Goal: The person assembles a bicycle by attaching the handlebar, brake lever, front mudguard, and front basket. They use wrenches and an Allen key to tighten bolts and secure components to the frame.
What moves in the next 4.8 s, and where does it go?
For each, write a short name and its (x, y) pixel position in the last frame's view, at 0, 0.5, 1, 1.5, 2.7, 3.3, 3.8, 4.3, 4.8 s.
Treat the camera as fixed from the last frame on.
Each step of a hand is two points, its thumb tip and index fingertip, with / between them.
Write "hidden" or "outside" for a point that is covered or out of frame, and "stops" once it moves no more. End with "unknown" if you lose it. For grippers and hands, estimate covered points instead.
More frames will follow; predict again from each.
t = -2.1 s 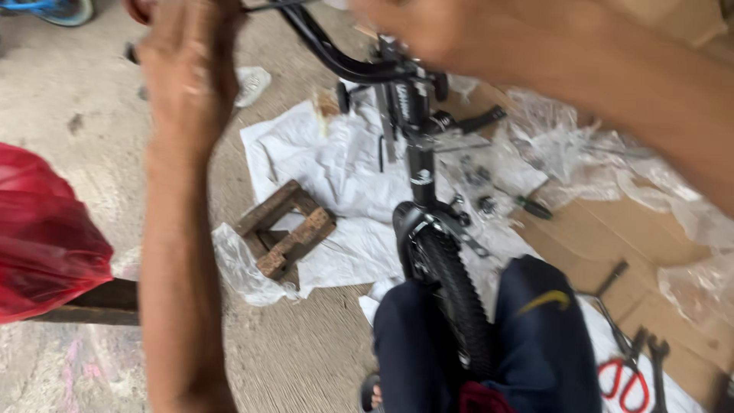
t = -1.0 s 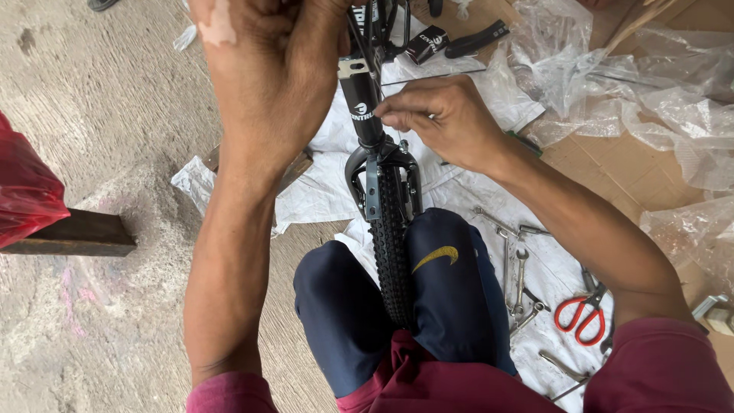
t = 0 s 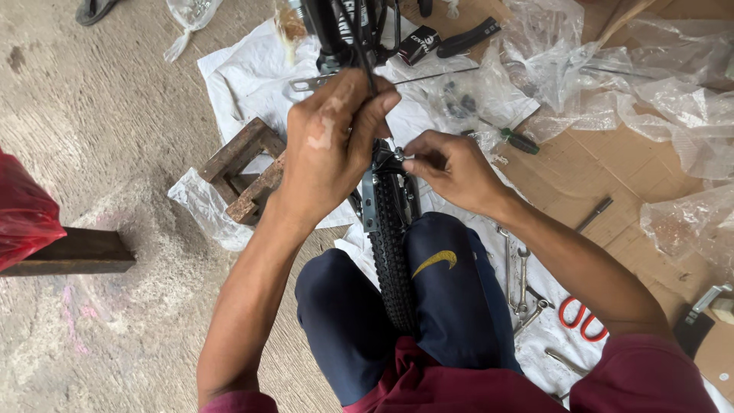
black Centrum bicycle: (356, 109) (347, 95) (344, 127) (332, 121) (333, 121) (331, 123) (334, 119) (335, 121) (331, 127)
left hand: (389, 98)/(376, 109) (384, 127)/(379, 112) (382, 276)/(349, 244) (358, 205)/(309, 155) (362, 198)/(320, 158) (361, 197)/(319, 157) (343, 199)/(314, 154) (363, 199)/(321, 155) (364, 200)/(319, 160)
right hand: (407, 169)/(409, 155) (406, 174)/(412, 170) (412, 184)/(415, 177) (376, 186)/(371, 178) (362, 187)/(361, 176) (362, 188)/(367, 175) (352, 210)/(361, 209) (389, 176)/(383, 179) (372, 164)/(373, 164)

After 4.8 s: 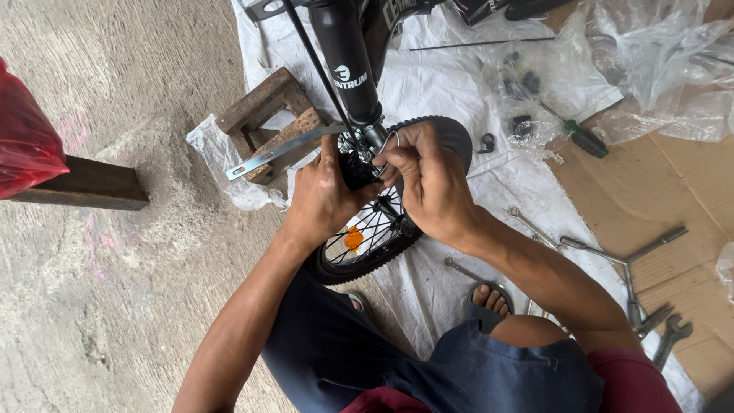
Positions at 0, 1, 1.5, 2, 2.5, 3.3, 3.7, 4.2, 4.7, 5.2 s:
black Centrum bicycle: (356, 92) (358, 91) (359, 85) (357, 84) (361, 76) (351, 84) (346, 88) (337, 126) (337, 135) (322, 116)
Y-shaped socket wrench: (626, 262) (626, 262) (626, 262) (626, 262) (626, 262) (626, 262) (626, 262) (626, 262) (626, 262) (638, 276)
left hand: (381, 186)/(335, 130) (382, 187)/(329, 127) (367, 192)/(372, 182) (385, 198)/(335, 144) (380, 176)/(330, 118) (372, 182)/(328, 113) (363, 175)/(332, 121) (344, 184)/(318, 152) (337, 175)/(319, 142) (342, 182)/(340, 125)
right hand: (394, 148)/(396, 147) (378, 169)/(389, 169) (384, 178)/(392, 170) (396, 188)/(385, 189) (408, 197)/(397, 195) (375, 165)/(382, 153) (370, 168)/(375, 154) (321, 173)/(329, 159) (343, 184)/(349, 170) (618, 281)/(621, 263)

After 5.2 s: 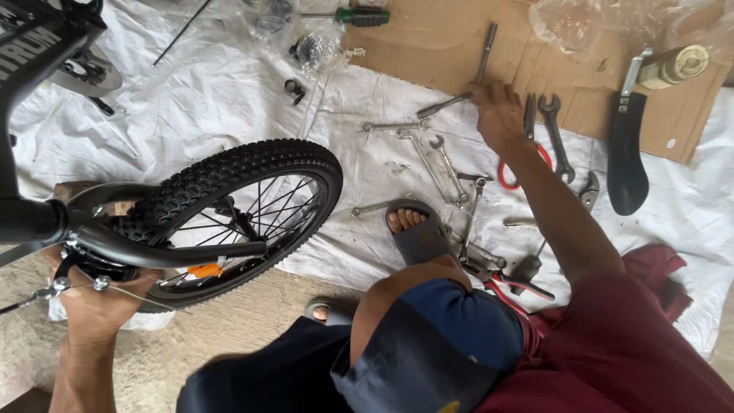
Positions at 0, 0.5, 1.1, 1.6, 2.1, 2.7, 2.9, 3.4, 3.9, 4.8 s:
black Centrum bicycle: (52, 224) outside (51, 178) (60, 177) (57, 179) (36, 178) (39, 171) (40, 170) (44, 191) (55, 165)
Y-shaped socket wrench: (477, 92) outside (149, 161) (121, 166) (144, 168) (369, 44) (394, 83) (394, 83) (394, 83) (226, 148)
left hand: (161, 250)/(76, 218) (174, 248)/(124, 211) (169, 246)/(96, 192) (138, 236)/(119, 201) (147, 240)/(118, 201) (181, 230)/(54, 207) (190, 226)/(70, 217) (190, 228)/(90, 220) (184, 241)/(109, 217) (176, 236)/(95, 197)
right hand: (477, 104)/(466, 88) outside (193, 178)/(150, 190) (180, 188)/(145, 185) (191, 183)/(154, 193) (360, 51)/(335, 25) (365, 70)/(331, 51) (165, 223)/(141, 222) (261, 100)/(247, 93) (219, 167)/(212, 170)

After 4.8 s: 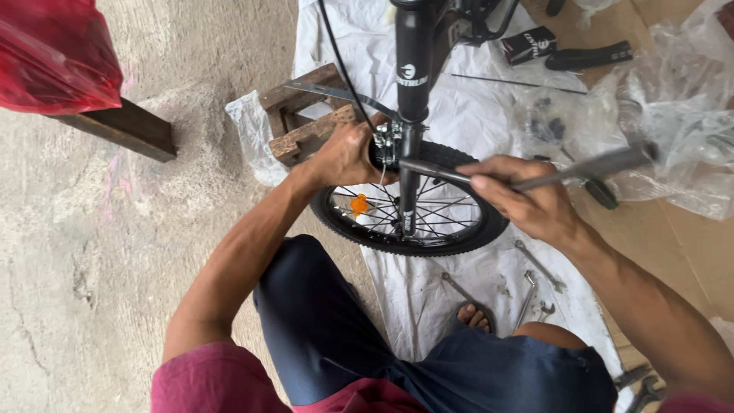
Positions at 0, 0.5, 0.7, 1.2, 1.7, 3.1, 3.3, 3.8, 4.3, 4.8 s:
black Centrum bicycle: (413, 87) (414, 89) (412, 89) (415, 92) (419, 91) (396, 93) (403, 90) (410, 91) stops
Y-shaped socket wrench: (510, 186) (486, 177) (521, 175) (599, 270) (599, 270) (599, 270) (596, 272) (538, 208) (504, 171) (505, 174)
left hand: (395, 178)/(399, 118) (395, 180)/(401, 124) (397, 180)/(402, 118) (413, 188)/(378, 134) (416, 188)/(378, 137) (401, 190)/(379, 130) (387, 185)/(392, 121) (393, 184)/(398, 120) (391, 184)/(396, 128) (392, 184)/(396, 127)
right hand: (484, 186)/(472, 180) (458, 191)/(444, 174) (502, 183)/(475, 162) (527, 209)/(524, 189) (422, 176)/(427, 167) (576, 240)/(575, 233) (586, 272)/(577, 244) (509, 195)/(495, 178) (459, 180)/(438, 167) (473, 179)/(450, 168)

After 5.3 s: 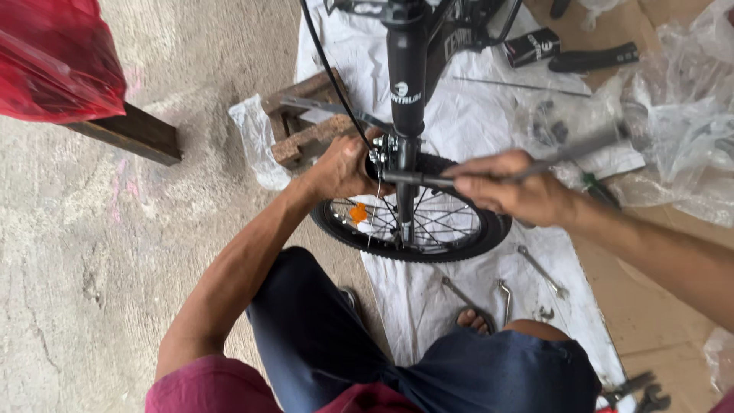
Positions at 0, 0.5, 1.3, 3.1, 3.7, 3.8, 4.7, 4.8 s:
black Centrum bicycle: (407, 103) (406, 102) (403, 97) hidden hidden hidden (381, 97) (381, 97)
Y-shaped socket wrench: (505, 181) (497, 178) (591, 217) outside (582, 341) (592, 320) (525, 179) (512, 173)
left hand: (389, 191)/(395, 132) (388, 191)/(392, 132) (351, 189)/(348, 155) unknown
right hand: (463, 195)/(445, 186) (465, 175)/(437, 171) (553, 205)/(546, 196) (551, 395)/(542, 397) (557, 329)/(550, 333) (565, 296)/(558, 300) (481, 174)/(474, 172) (473, 168)/(465, 168)

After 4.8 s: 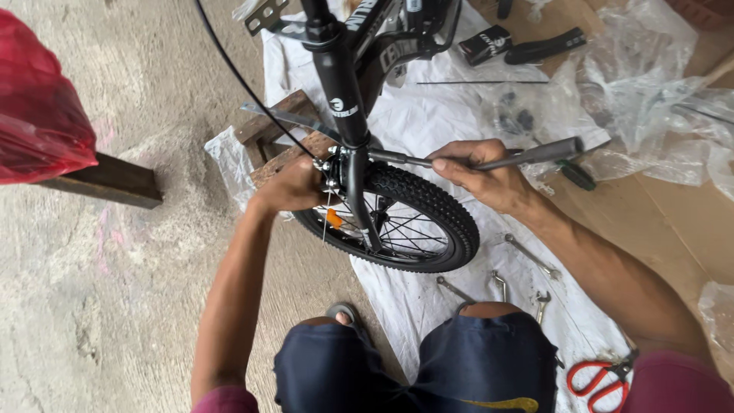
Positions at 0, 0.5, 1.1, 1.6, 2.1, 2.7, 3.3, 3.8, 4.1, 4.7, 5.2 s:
black Centrum bicycle: (345, 112) (355, 113) (363, 111) (370, 110) (358, 111) (353, 117) (340, 125) (331, 127) (321, 132) (329, 105) (348, 82)
Y-shaped socket wrench: (476, 166) (484, 166) (488, 169) (559, 215) (540, 255) stops
left hand: (330, 202)/(331, 147) (329, 188)/(341, 137) (317, 124)/(349, 125) (332, 118)/(358, 139) (326, 121)/(351, 136) (324, 124)/(350, 138) (319, 128)/(346, 141) (311, 137)/(335, 156) (306, 142)/(323, 163) (329, 52)/(325, 59) (362, 8)/outside
right hand: (440, 167)/(434, 168) (441, 172)/(430, 155) (446, 171)/(434, 167) (533, 199)/(530, 158) (383, 154)/(395, 160) (375, 170)/(380, 148) (367, 173)/(369, 168) (367, 174)/(365, 168) (412, 144)/(410, 144) (495, 90)/(493, 77) (531, 60)/(535, 55)

